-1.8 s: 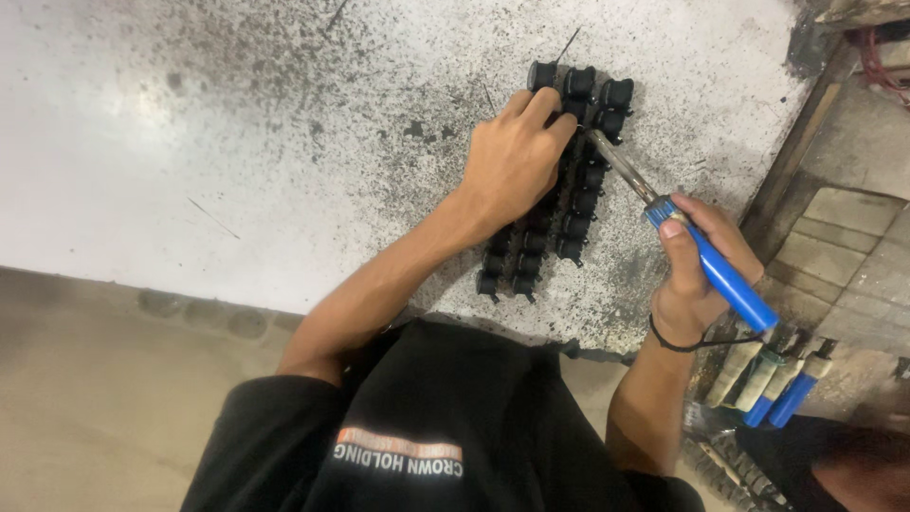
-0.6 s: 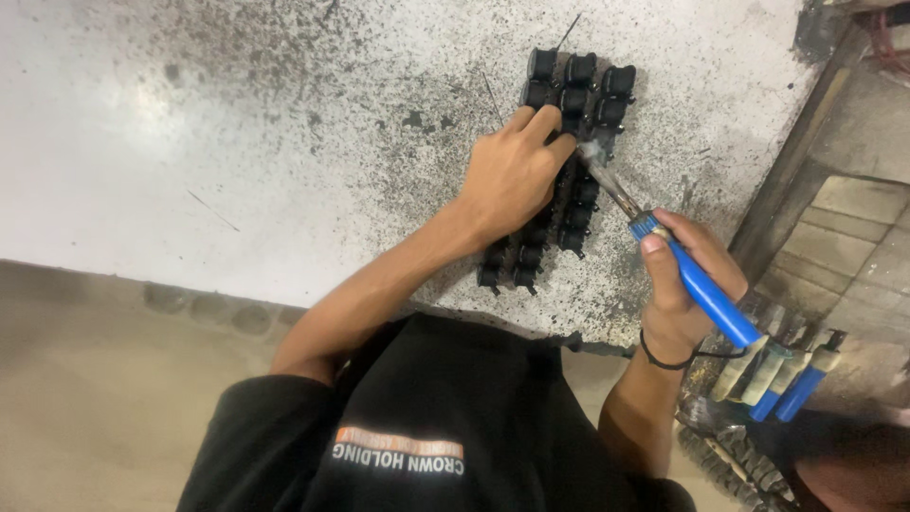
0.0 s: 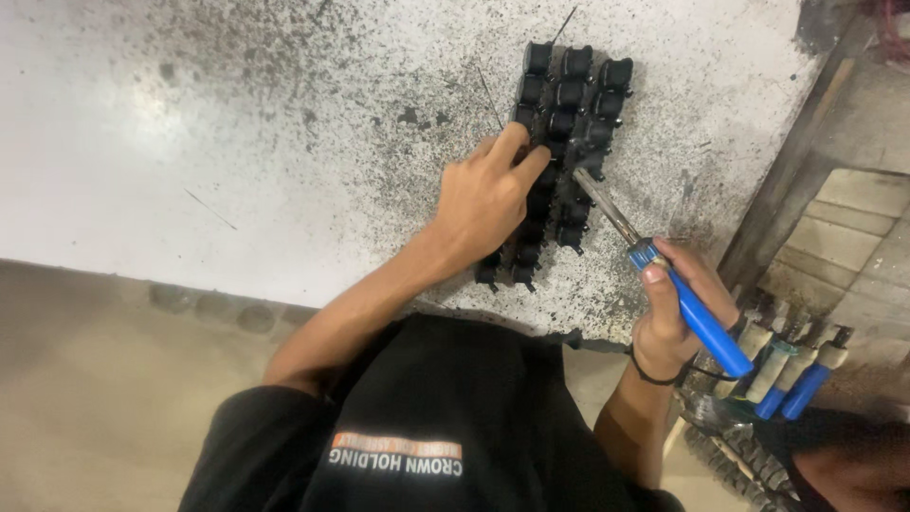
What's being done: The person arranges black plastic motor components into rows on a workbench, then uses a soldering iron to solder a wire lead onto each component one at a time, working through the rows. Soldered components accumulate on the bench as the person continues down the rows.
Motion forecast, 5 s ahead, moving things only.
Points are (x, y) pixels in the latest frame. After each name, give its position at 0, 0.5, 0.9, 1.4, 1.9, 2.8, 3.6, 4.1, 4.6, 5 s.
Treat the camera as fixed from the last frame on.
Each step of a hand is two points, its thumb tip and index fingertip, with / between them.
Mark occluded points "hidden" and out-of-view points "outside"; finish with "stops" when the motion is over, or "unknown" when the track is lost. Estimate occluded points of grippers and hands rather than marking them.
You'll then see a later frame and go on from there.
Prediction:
blue-handled soldering iron: (657, 266) (640, 263) (647, 283) (627, 292) (637, 310) (602, 322) (617, 317) (623, 345) (615, 341) (601, 342)
short piece of solder wire: (552, 159) (547, 160) (544, 160) (543, 180) (542, 200) hidden hidden (536, 241) (533, 249) (531, 257)
left hand: (519, 178)/(540, 154) (540, 189)/(555, 170) (512, 184)/(529, 162) (527, 212)/(543, 191) (501, 219)/(527, 192) (521, 240)/(540, 221) (525, 230)/(544, 208) (503, 254)/(522, 234) (510, 260)/(530, 239) (514, 260)/(538, 235)
right hand: (650, 268)/(663, 247) (624, 258)/(642, 232) (649, 283)/(660, 256) (616, 287)/(634, 263) (634, 310)/(643, 285) (589, 313)/(606, 290) (610, 315)/(628, 291) (619, 349)/(630, 324) (609, 340)/(625, 317) (596, 343)/(611, 319)

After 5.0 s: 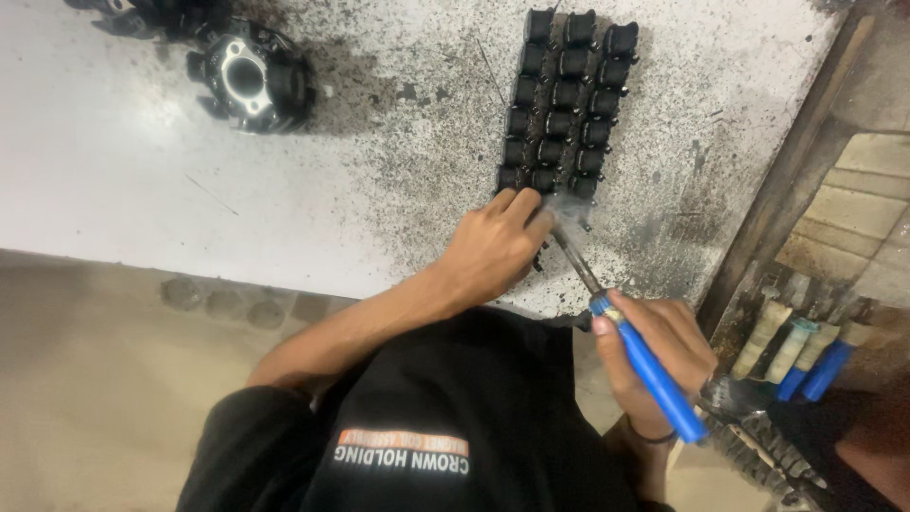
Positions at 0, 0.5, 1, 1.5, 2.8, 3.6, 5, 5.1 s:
blue-handled soldering iron: (613, 319) (624, 347) (608, 349) (616, 361) (617, 372) (578, 366) (571, 346) (598, 346)
short piece of solder wire: (538, 235) (535, 244) (527, 247) (519, 250) hidden (499, 267) hidden hidden
left hand: (522, 240)/(546, 213) (506, 261)/(525, 234) (520, 263)/(533, 247) (496, 270)/(514, 245) (508, 276)/(531, 262) (466, 279)/(486, 266) (491, 263)/(498, 245) (475, 269)/(489, 246)
right hand: (608, 320)/(623, 295) (622, 350)/(633, 322) (595, 341)/(610, 318) (616, 361)/(626, 338) (612, 370)/(624, 348) (571, 366)/(582, 341) (566, 344)/(578, 325) (592, 342)/(604, 318)

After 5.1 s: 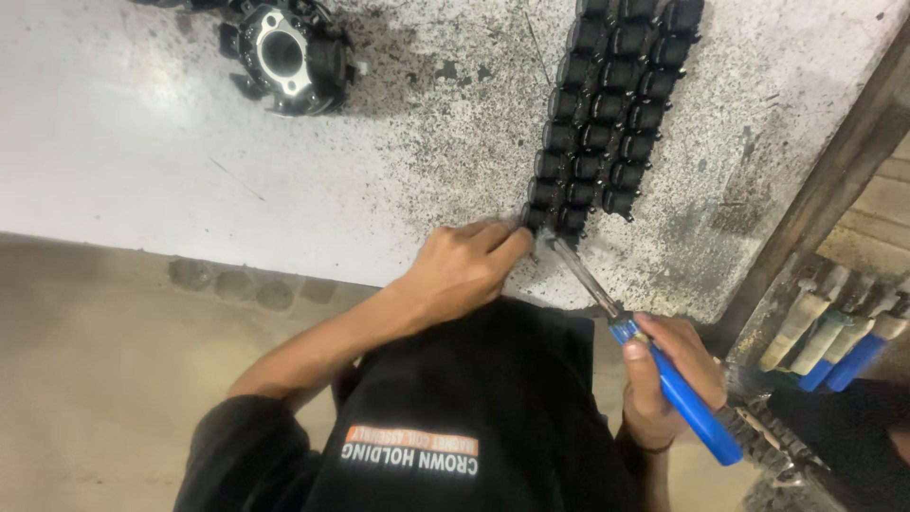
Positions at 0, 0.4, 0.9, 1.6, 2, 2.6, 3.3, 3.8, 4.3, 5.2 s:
blue-handled soldering iron: (636, 341) (633, 323) (609, 317) (648, 288) (622, 287) (676, 288) (651, 273) (649, 274) (668, 265) (689, 347)
short piece of solder wire: hidden (543, 202) (553, 209) (555, 183) (561, 182) (560, 214) (559, 253) (589, 245) (630, 235) (613, 246)
small black coil component: hidden hidden hidden hidden (443, 199) (497, 233) (569, 279) (598, 249) (612, 224) (612, 224)
left hand: (510, 260)/(526, 237) (508, 220)/(537, 188) (530, 228)/(543, 209) (516, 197)/(544, 173) (538, 201)/(549, 183) (498, 168)/(500, 146) (556, 299)/(574, 255) (565, 249)/(601, 225) (582, 242)/(619, 220) (584, 257)/(601, 246)
right hand: (630, 337)/(642, 313) (632, 326)/(646, 299) (604, 320)/(620, 296) (647, 290)/(656, 262) (614, 284)/(632, 261) (689, 292)/(707, 270) (594, 276)/(629, 279) (602, 267)/(632, 269) (626, 270)/(651, 251) (691, 354)/(697, 333)

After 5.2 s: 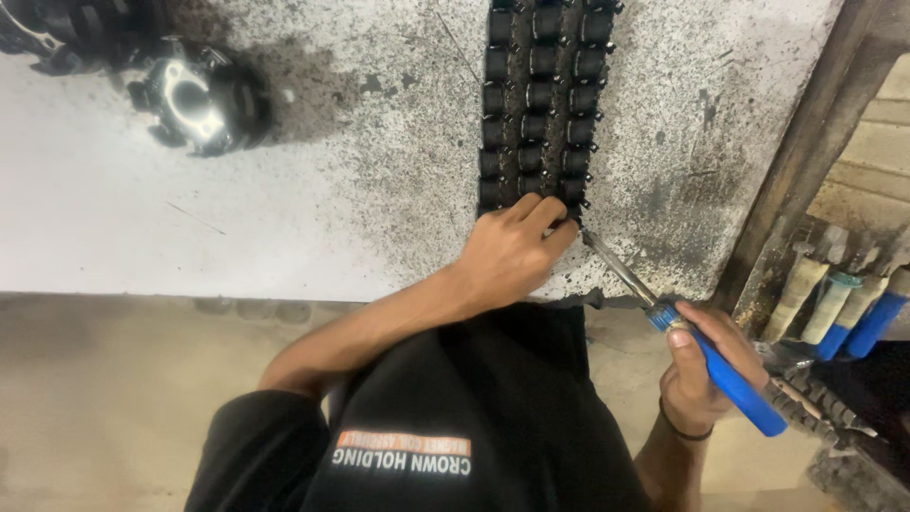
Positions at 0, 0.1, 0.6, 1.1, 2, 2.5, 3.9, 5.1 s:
blue-handled soldering iron: (675, 326) (676, 327) (670, 323) (641, 285) (585, 248) (640, 211) (623, 242) (613, 233)
short piece of solder wire: (579, 230) (580, 231) (549, 201) (511, 166) (512, 119) (513, 87) (508, 145) (513, 135)
left hand: (551, 245)/(566, 231) (554, 246)/(569, 234) (559, 242)/(578, 224) (475, 182)/(505, 145) (494, 171)/(511, 144) (478, 112)/(498, 76) (471, 157)/(494, 136) (510, 138)/(504, 123)
right hand: (677, 332)/(684, 310) (678, 331)/(686, 309) (672, 324)/(686, 307) (653, 293)/(666, 268) (581, 250)/(598, 227) (657, 219)/(661, 197) (626, 245)/(633, 220) (612, 230)/(621, 212)

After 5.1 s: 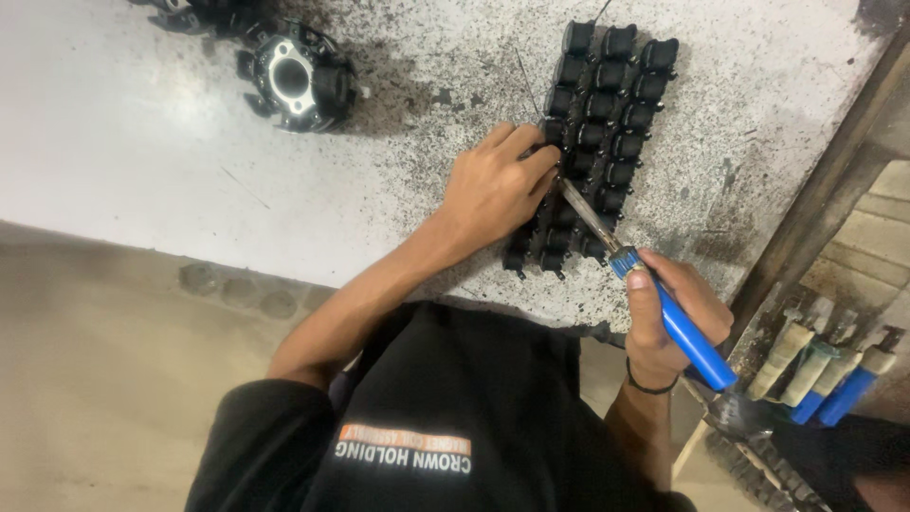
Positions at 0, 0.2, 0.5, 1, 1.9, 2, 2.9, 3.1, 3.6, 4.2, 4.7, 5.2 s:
blue-handled soldering iron: (637, 273) (634, 275) (640, 278) (636, 276) (670, 225) (668, 225) (677, 217) (678, 203) (674, 192) (663, 186) (689, 188) (691, 157)
short piece of solder wire: (556, 171) (556, 173) (557, 174) (557, 174) hidden hidden hidden hidden (588, 92) (595, 88) (592, 65) (589, 41)
left hand: (552, 173)/(550, 158) (550, 173)/(551, 161) (550, 171)/(550, 159) (551, 174)/(553, 162) (539, 108)/(573, 76) (537, 118)/(564, 91) (546, 139)/(581, 113) (561, 57)/(598, 23) (555, 97)/(577, 83) (566, 102)/(582, 88) (561, 70)/(579, 61) (561, 52)/(575, 37)
right hand: (638, 269)/(646, 255) (635, 270)/(647, 253) (644, 275)/(654, 255) (640, 268)/(651, 253) (679, 223)/(687, 205) (680, 224)/(689, 209) (687, 212)/(694, 191) (693, 204)/(700, 182) (683, 189)/(692, 167) (668, 178)/(679, 161) (699, 181)/(704, 160) (702, 156)/(708, 132)

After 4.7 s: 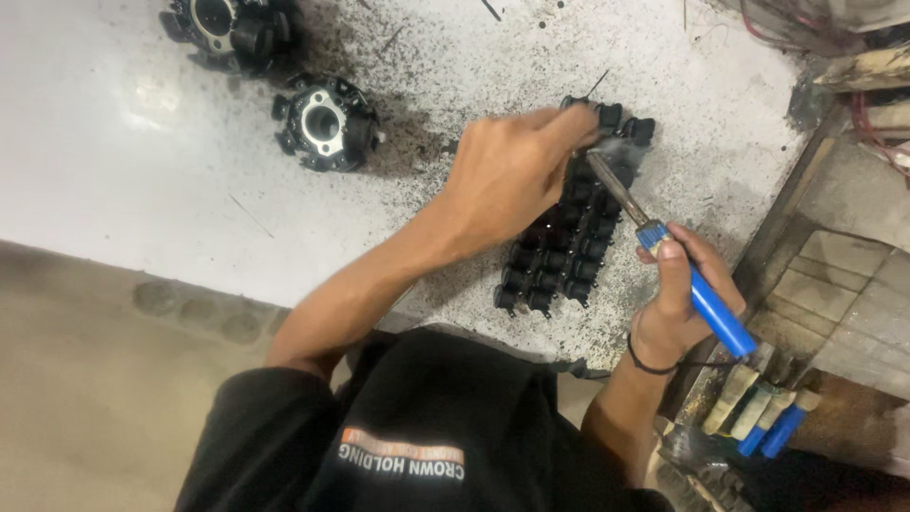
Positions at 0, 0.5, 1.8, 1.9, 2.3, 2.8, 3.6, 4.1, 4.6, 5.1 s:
blue-handled soldering iron: (663, 247) (669, 225) (685, 239) (698, 271) (718, 442) (742, 445) (771, 379) stops
short piece of solder wire: (580, 133) (579, 113) hidden hidden hidden (545, 349) (558, 360) (568, 390) (611, 363) (593, 337)
cream-handled soldering iron: (738, 381) (738, 381) (738, 381) (738, 381) (738, 381) (738, 381) (738, 381) (733, 399) (653, 354) (645, 338)
white soldering iron with teal collar: (762, 394) (762, 394) (762, 394) (762, 394) (762, 394) (762, 394) (728, 434) (759, 393) stops
left hand: (561, 140)/(577, 136) (554, 119)/(567, 108) (557, 105)/(555, 104) (546, 100)/(544, 98) (501, 108)/(509, 97) (542, 343)/(539, 346) (553, 358)/(547, 364) (563, 382)/(553, 387) (613, 364)/(612, 367) (585, 343)/(593, 350)
right hand: (670, 242)/(673, 224) (672, 221)/(676, 200) (690, 240)/(696, 217) (706, 275)/(714, 253) (751, 461)/(761, 452) (799, 491)/(778, 455) (701, 419)/(719, 425) (700, 386)/(724, 391) (607, 371)/(643, 360) (649, 371)/(641, 308)

